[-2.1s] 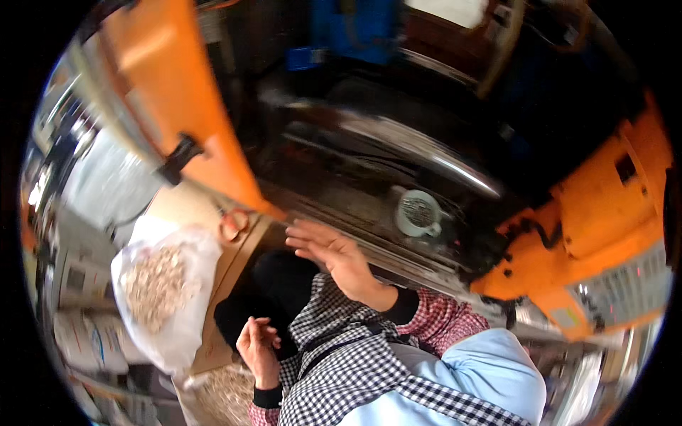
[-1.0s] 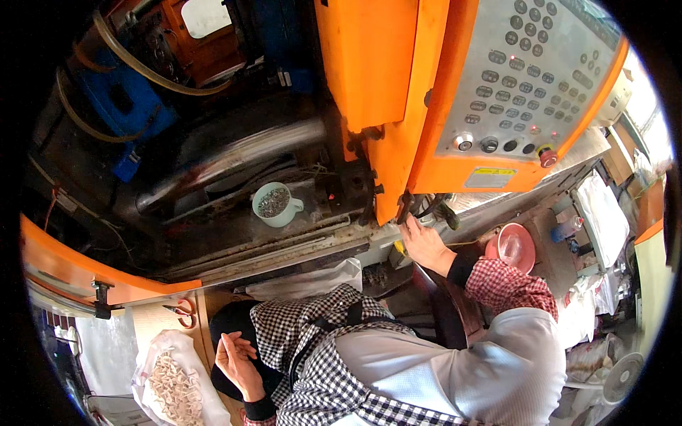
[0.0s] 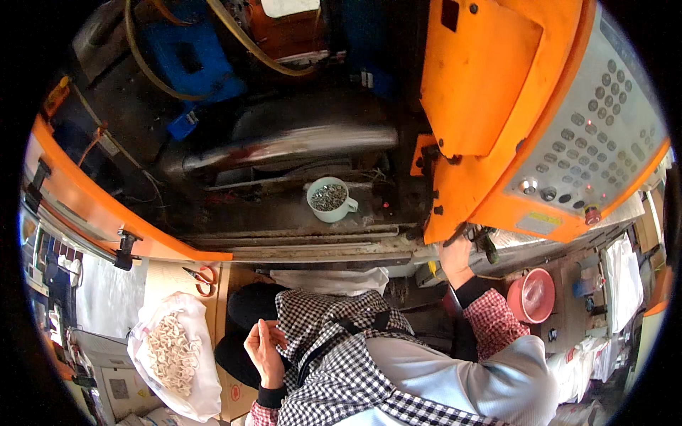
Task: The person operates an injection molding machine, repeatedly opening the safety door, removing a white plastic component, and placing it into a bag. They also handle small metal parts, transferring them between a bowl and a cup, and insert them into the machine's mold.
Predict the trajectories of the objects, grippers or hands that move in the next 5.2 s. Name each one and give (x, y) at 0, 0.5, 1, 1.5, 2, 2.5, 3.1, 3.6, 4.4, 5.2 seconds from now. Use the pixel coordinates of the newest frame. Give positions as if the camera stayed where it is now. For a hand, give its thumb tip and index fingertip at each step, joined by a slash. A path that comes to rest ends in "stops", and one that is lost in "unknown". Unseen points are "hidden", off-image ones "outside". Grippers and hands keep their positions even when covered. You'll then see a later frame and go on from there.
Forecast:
steel bowl: hidden hidden hidden hidden hidden hidden hidden hidden (542, 264) (383, 294)
clear plastic bag of metal inserts: hidden hidden hidden hidden hidden hidden hidden hidden (543, 262) (387, 294)
left hand: (260, 321)/(278, 326) (254, 317)/(272, 321) (258, 322)/(276, 327) (275, 291)/(288, 298) (297, 240)/(299, 243) (294, 264)/(295, 268) (344, 215)/(334, 201) (336, 208)/(328, 204) (383, 236)/(377, 236) (352, 325)/(353, 297)
right hand: (438, 241)/(443, 231) (444, 232)/(447, 229) (447, 234)/(451, 223) (451, 246)/(455, 238) (570, 216)/(571, 213) (556, 207)/(555, 205) (561, 208)/(560, 206) (561, 215)/(560, 214) (565, 275)/(561, 264) (423, 236)/(419, 216)

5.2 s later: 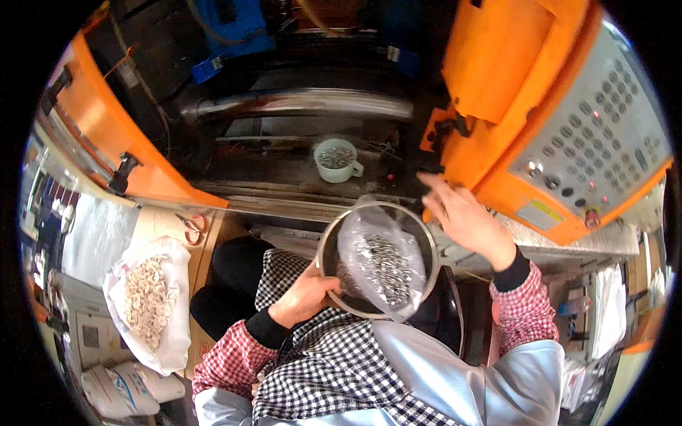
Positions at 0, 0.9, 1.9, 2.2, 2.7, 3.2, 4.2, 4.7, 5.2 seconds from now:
steel bowl: (377, 260) (312, 237) (294, 224) (294, 225) (292, 223) (279, 228) (272, 232) (273, 232) (280, 222)
clear plastic bag of metal inserts: (382, 261) (319, 255) (306, 227) (305, 224) (301, 229) (283, 238) (278, 242) (279, 241) (288, 230)
handful of metal inserts: hidden hidden (296, 204) (301, 187) (342, 143) hidden hidden hidden hidden
left hand: (341, 287)/(346, 259) (298, 277)/(287, 251) (286, 255)/(281, 235) (287, 259)/(276, 233) (279, 258)/(278, 239) (266, 266)/(266, 251) (259, 269)/(259, 254) (260, 269)/(260, 254) (267, 262)/(265, 243)
right hand: (428, 204)/(426, 186) (301, 260)/(295, 243) (277, 194)/(288, 210) (281, 170)/(291, 189) (335, 125)/(337, 138) (327, 158)/(330, 150) (333, 188)/(330, 184) (337, 193)/(336, 188) (351, 157)/(349, 149)

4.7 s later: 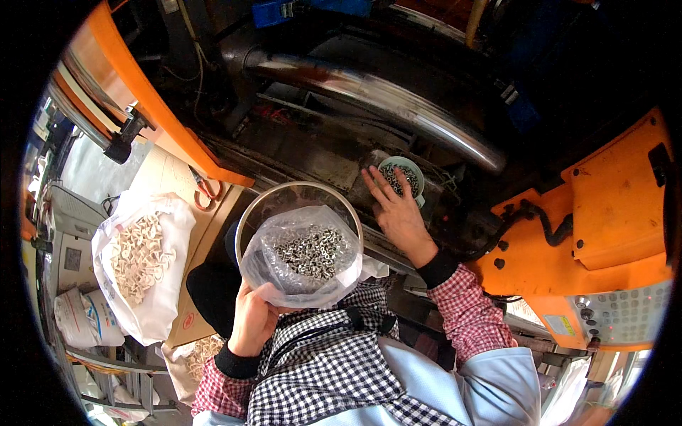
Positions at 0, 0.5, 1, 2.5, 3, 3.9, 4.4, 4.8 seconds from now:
steel bowl: (299, 243) (311, 236) (322, 235) (319, 231) (316, 233) (318, 233) (319, 235) (328, 238)
clear plastic bag of metal inserts: (304, 256) (318, 248) (326, 249) (329, 240) (327, 244) (332, 244) (331, 246) (340, 254)
handful of metal inserts: hidden hidden hidden (409, 155) (388, 176) hidden hidden hidden
left hand: (275, 285)/(278, 262) (285, 280)/(287, 252) (301, 275)/(300, 245) (295, 270)/(297, 244) (291, 270)/(286, 244) (300, 278)/(281, 237) (301, 276)/(292, 242) (308, 281)/(293, 242)
right hand: (380, 213)/(381, 206) (413, 183)/(413, 173) (311, 257)/(305, 230) (399, 137)/(404, 149) (387, 174)/(389, 167) (394, 171)/(394, 167) (315, 266)/(301, 239) (318, 254)/(318, 241)

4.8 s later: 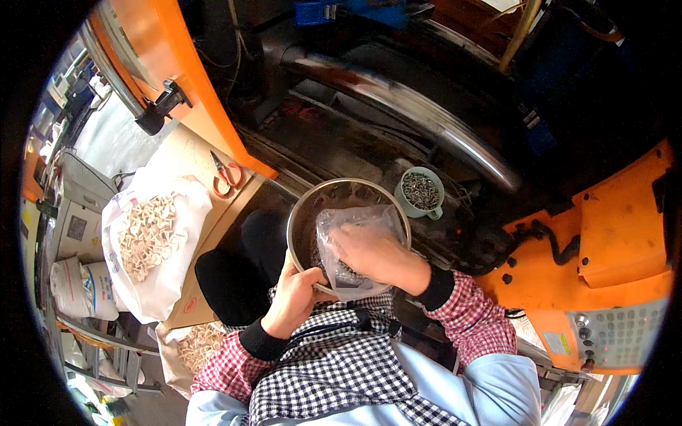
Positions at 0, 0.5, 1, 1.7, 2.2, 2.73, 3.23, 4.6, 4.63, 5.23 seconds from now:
steel bowl: (348, 236) (345, 231) (341, 228) (332, 225) (332, 224) (332, 226) (334, 225) (344, 232) (344, 233) (336, 227)
clear plastic bag of metal inserts: (358, 253) (353, 245) (351, 242) (345, 234) (343, 232) (343, 234) (345, 233) (353, 247) (353, 247) (347, 241)
handful of metal inserts: hidden (351, 222) (353, 212) (393, 212) (431, 170) (414, 182) hidden hidden hidden hidden
left hand: (325, 277)/(313, 237) (322, 269)/(321, 235) (318, 269)/(317, 237) (311, 266)/(307, 238) (308, 267)/(306, 240) (308, 263)/(309, 243) (310, 261)/(314, 247) (317, 270)/(317, 244) (318, 270)/(318, 242) (311, 265)/(315, 247)
right hand: (336, 251)/(337, 239) (328, 223)/(329, 220) (330, 209)/(327, 213) (377, 174)/(383, 207) (422, 160)/(426, 169) (410, 177)/(413, 173) (415, 175)/(415, 173) (329, 256)/(329, 236) (329, 250)/(330, 232) (344, 203)/(345, 218)

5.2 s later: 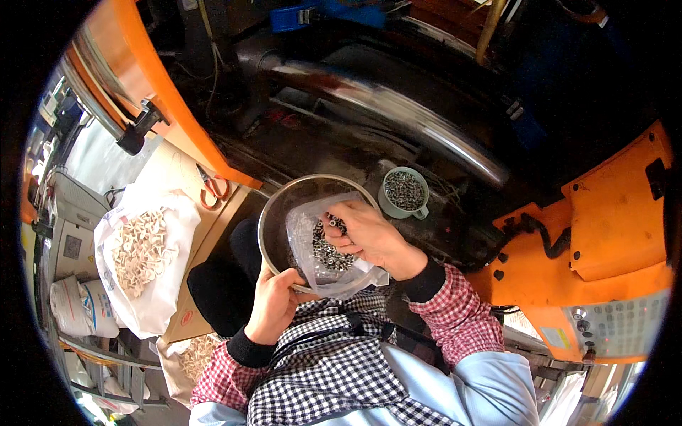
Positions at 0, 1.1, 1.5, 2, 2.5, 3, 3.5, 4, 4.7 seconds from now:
handful of metal inserts: (337, 225) (411, 174) (403, 186) hidden hidden hidden hidden hidden hidden
handful of metal inserts: hidden hidden hidden hidden hidden hidden (337, 211) (345, 224) (412, 179)
left hand: (299, 273)/(302, 254) (288, 265)/(294, 253) (289, 265)/(294, 252) (289, 267)/(290, 250) (296, 270)/(292, 247) (302, 276)/(298, 247) (307, 276)/(294, 240) (305, 275)/(291, 237) (296, 269)/(299, 247)
right hand: (326, 210)/(328, 225) (406, 167)/(408, 174) (403, 183)/(404, 176) (411, 196)/(409, 181) (384, 218)/(378, 205) (316, 261)/(313, 245) (323, 209)/(317, 217) (322, 197)/(324, 221) (411, 145)/(414, 177)

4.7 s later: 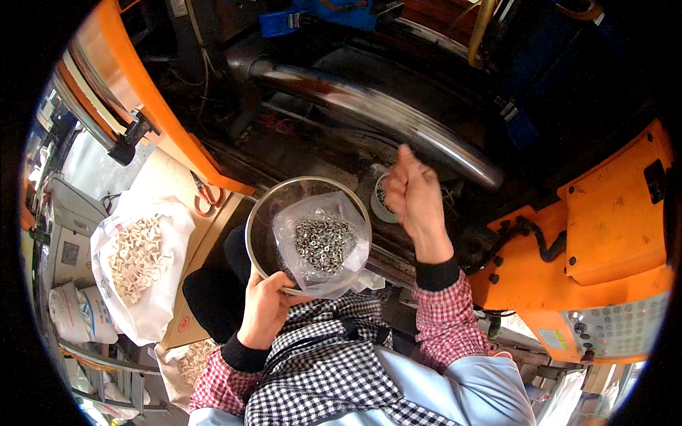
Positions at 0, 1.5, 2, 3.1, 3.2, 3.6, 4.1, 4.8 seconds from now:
steel bowl: (308, 236) (308, 237) (308, 236) (324, 245) (337, 251) (372, 285) (461, 346) (531, 335)
clear plastic bag of metal inserts: (322, 242) (321, 244) (321, 245) (331, 256) (344, 262) (374, 287) (466, 350) (533, 333)
left hand: (288, 276)/(291, 254) (291, 279)/(283, 249) (286, 271)/(292, 259) (291, 284)/(298, 261) (300, 291)/(310, 267) (323, 306)/(337, 283) (432, 361)/(443, 346) (401, 317)/(404, 290)
right hand: (402, 149)/(405, 182) (394, 191)/(386, 175) (418, 192)/(400, 163) (378, 251)/(387, 208) (383, 298)/(387, 248) (414, 296)/(431, 283) (492, 359)/(487, 345) (529, 346)/(530, 342)

